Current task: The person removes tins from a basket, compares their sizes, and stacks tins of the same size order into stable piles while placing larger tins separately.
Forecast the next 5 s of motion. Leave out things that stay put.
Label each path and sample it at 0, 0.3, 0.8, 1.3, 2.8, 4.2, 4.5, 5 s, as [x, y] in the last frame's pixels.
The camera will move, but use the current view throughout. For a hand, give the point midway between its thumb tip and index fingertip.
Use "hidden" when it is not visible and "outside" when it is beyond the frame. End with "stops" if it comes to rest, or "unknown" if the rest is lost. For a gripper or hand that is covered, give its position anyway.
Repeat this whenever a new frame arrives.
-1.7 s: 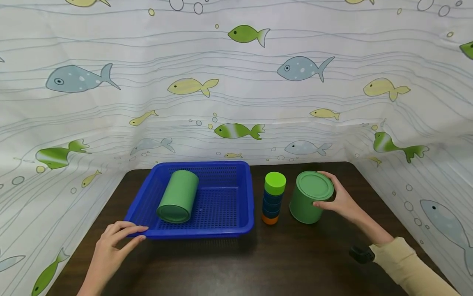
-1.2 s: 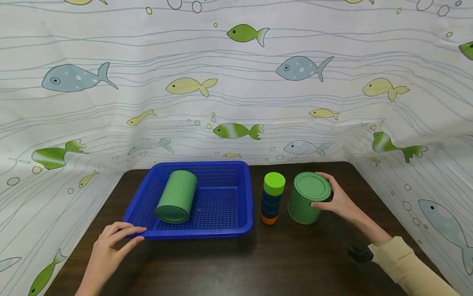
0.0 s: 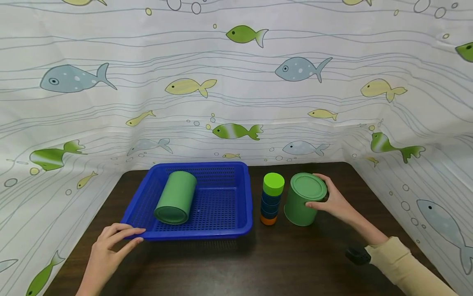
right hand: [309, 189] [309, 188] [312, 184] [299, 149] [165, 162] [158, 214] [161, 218] [165, 216]

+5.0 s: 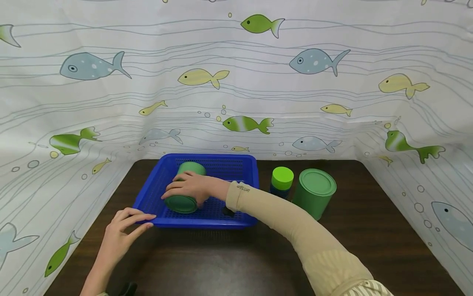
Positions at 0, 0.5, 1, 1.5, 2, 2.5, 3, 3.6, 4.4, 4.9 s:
green lidded tin: [186, 187] [186, 188] [188, 188] [189, 188] [190, 188] [192, 181] [195, 176] [200, 166] [221, 140] [265, 115]
right hand: [175, 205] [176, 206] [175, 205] [176, 205] [175, 203] [175, 186] [182, 172] [192, 156] [218, 119] [265, 93]

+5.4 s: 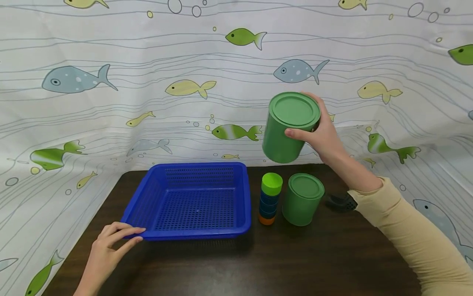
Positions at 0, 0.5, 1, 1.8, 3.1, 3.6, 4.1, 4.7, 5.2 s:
green lidded tin: [290, 127] [330, 139] [347, 152] [343, 180] [339, 199] stops
right hand: [291, 110] [335, 125] [353, 144] [347, 170] [345, 188] stops

